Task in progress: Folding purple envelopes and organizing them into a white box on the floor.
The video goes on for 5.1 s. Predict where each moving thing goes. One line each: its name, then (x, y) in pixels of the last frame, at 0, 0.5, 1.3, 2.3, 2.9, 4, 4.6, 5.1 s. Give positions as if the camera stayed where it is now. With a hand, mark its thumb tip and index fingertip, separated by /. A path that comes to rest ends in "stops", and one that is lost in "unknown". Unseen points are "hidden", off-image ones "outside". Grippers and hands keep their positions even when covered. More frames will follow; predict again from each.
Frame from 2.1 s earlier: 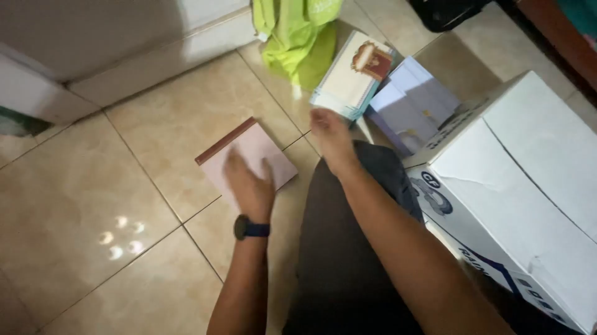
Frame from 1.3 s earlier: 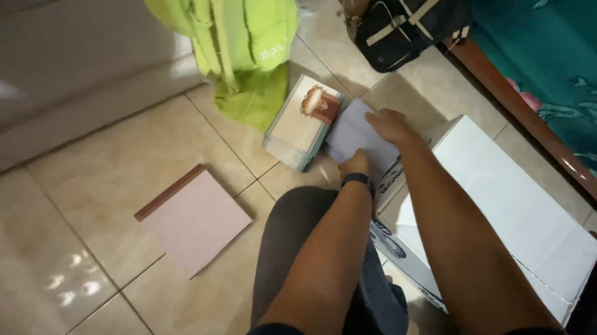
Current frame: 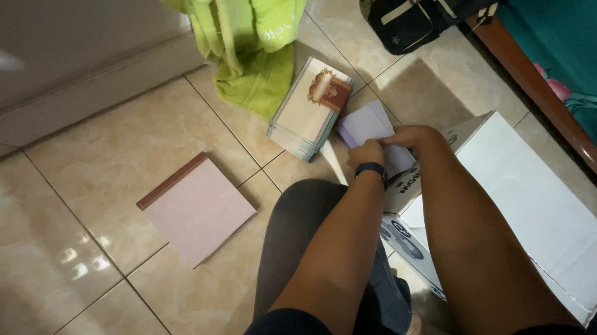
stack of folded purple envelopes: (375, 138) (375, 138) (464, 124) outside outside (591, 329) (572, 314) (595, 329)
left hand: (366, 146)/(361, 152) (366, 146)/(364, 152) (390, 154)/(383, 140) outside outside outside/(535, 294) outside/(510, 281) (595, 326)/(550, 272)
right hand: (368, 141)/(392, 133) (369, 139)/(399, 130) (462, 127)/(476, 117) outside outside outside/(575, 316) (574, 320)/(542, 295) outside

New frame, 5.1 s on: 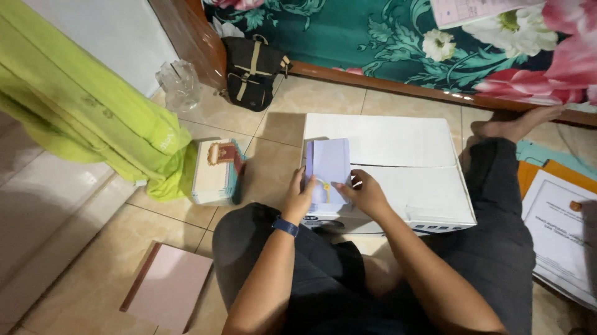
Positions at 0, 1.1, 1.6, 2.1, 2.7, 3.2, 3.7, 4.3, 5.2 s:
stack of folded purple envelopes: (327, 175) (324, 163) (330, 160) (324, 170) (321, 171) (321, 172) (402, 169) (431, 169) (434, 165)
left hand: (317, 173)/(306, 165) (352, 176)/(350, 165) (319, 172)/(313, 160) (307, 179)/(297, 163) (315, 176)/(301, 169) (311, 180)/(302, 171) (319, 181)/(321, 171) (354, 199)/(343, 181) (349, 198)/(346, 184)
right hand: (337, 186)/(351, 176) (420, 170)/(403, 158) (331, 184)/(336, 169) (337, 178)/(345, 166) (334, 170)/(344, 169) (333, 159)/(336, 168) (409, 172)/(419, 163) (434, 171)/(455, 163) (414, 190)/(448, 165)

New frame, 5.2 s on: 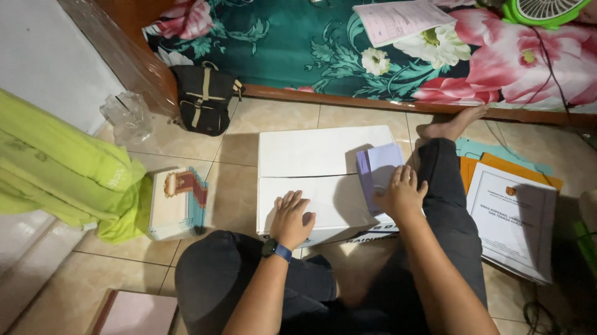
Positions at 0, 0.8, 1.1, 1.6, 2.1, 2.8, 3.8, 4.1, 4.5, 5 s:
stack of folded purple envelopes: (382, 175) (355, 186) stops
purple envelope sheet: hidden (380, 164) (331, 172) (298, 187) (293, 190) (309, 197) (309, 197) (309, 197) hidden hidden
purple envelope sheet: hidden hidden hidden hidden hidden hidden (351, 160) (272, 189) (271, 202) (286, 203)
left hand: (314, 214)/(309, 200) (309, 210)/(307, 201) (298, 195)/(283, 187) (269, 200)/(250, 182) (300, 211)/(298, 196) (306, 204)/(303, 195) (304, 201)/(305, 197) (300, 196)/(288, 182) (287, 201)/(270, 182) (281, 202)/(281, 195)
right hand: (374, 196)/(400, 168) (389, 182)/(389, 178) (356, 179)/(349, 189) (337, 201)/(356, 175) (304, 215)/(303, 198) (376, 195)/(394, 176) (405, 171)/(407, 174) (337, 191)/(343, 193) (338, 200)/(349, 181) (335, 211)/(333, 191)

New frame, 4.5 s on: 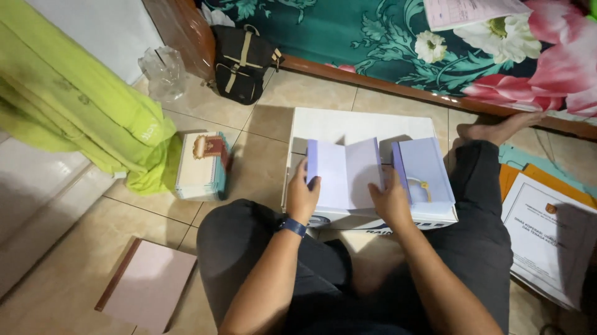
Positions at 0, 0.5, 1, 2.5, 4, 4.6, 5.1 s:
purple envelope sheet: (344, 174) (351, 179) (355, 176) (355, 191) (355, 191) hidden hidden
purple envelope sheet: hidden hidden hidden hidden (344, 162) (338, 181) (337, 179)
left hand: (319, 180)/(304, 159) (311, 181)/(312, 173) (341, 195)/(335, 186) (345, 196)/(340, 178) (319, 177)/(303, 154) (322, 192)/(323, 178) (319, 193)/(325, 177)
right hand: (371, 187)/(386, 170) (365, 198)/(367, 177) (356, 203)/(359, 180) (418, 182)/(443, 159) (382, 182)/(388, 173) (365, 204)/(358, 194) (466, 104)/(545, 103)

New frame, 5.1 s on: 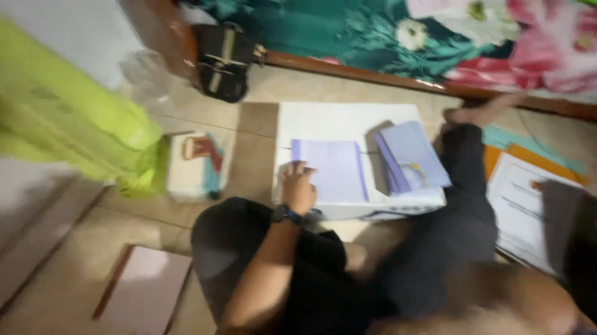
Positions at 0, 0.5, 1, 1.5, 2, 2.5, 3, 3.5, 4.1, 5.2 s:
purple envelope sheet: hidden hidden hidden hidden hidden (404, 156) (335, 165) (330, 165) (323, 174) (324, 173)
left hand: (309, 188)/(315, 172) (310, 186)/(314, 176) (323, 184)/(326, 179) (319, 185)/(324, 180) (318, 186)/(324, 181) (318, 185)/(324, 181) (327, 181)/(332, 186) (313, 171)/(311, 174) (297, 178)/(285, 162) (328, 191)/(320, 172)
right hand: (449, 96)/(522, 93) (348, 224)/(356, 216) (394, 177)/(419, 157) (392, 180)/(423, 161) (388, 184)/(419, 166) (401, 178)/(403, 173) (327, 205)/(331, 192) (348, 187)/(352, 174) (349, 200)/(350, 189) (400, 181)/(417, 169)

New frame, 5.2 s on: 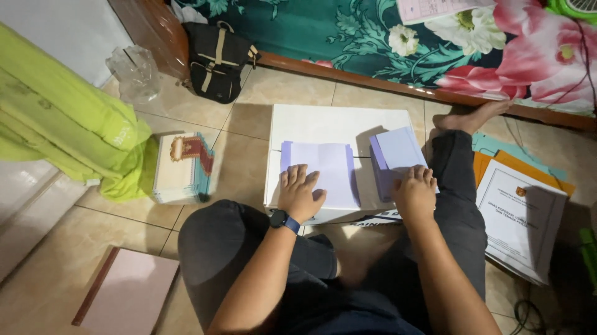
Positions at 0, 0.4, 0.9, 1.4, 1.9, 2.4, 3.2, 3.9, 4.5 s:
purple envelope sheet: hidden (369, 159) (322, 164) (317, 175) stops
left hand: (324, 192)/(316, 173) (325, 180)/(317, 181) (298, 173)/(282, 155) (299, 179)/(302, 174) (320, 185)/(298, 175) (319, 189)/(299, 176) (317, 190)/(297, 174) (325, 189)/(328, 187) (321, 187)/(325, 186)
right hand: (396, 181)/(413, 169) (387, 174)/(386, 185) (358, 182)/(357, 186) (333, 193)/(333, 178) (328, 191)/(328, 172) (388, 176)/(417, 160) (383, 181)/(410, 163) (399, 175)/(400, 176) (382, 184)/(397, 173)

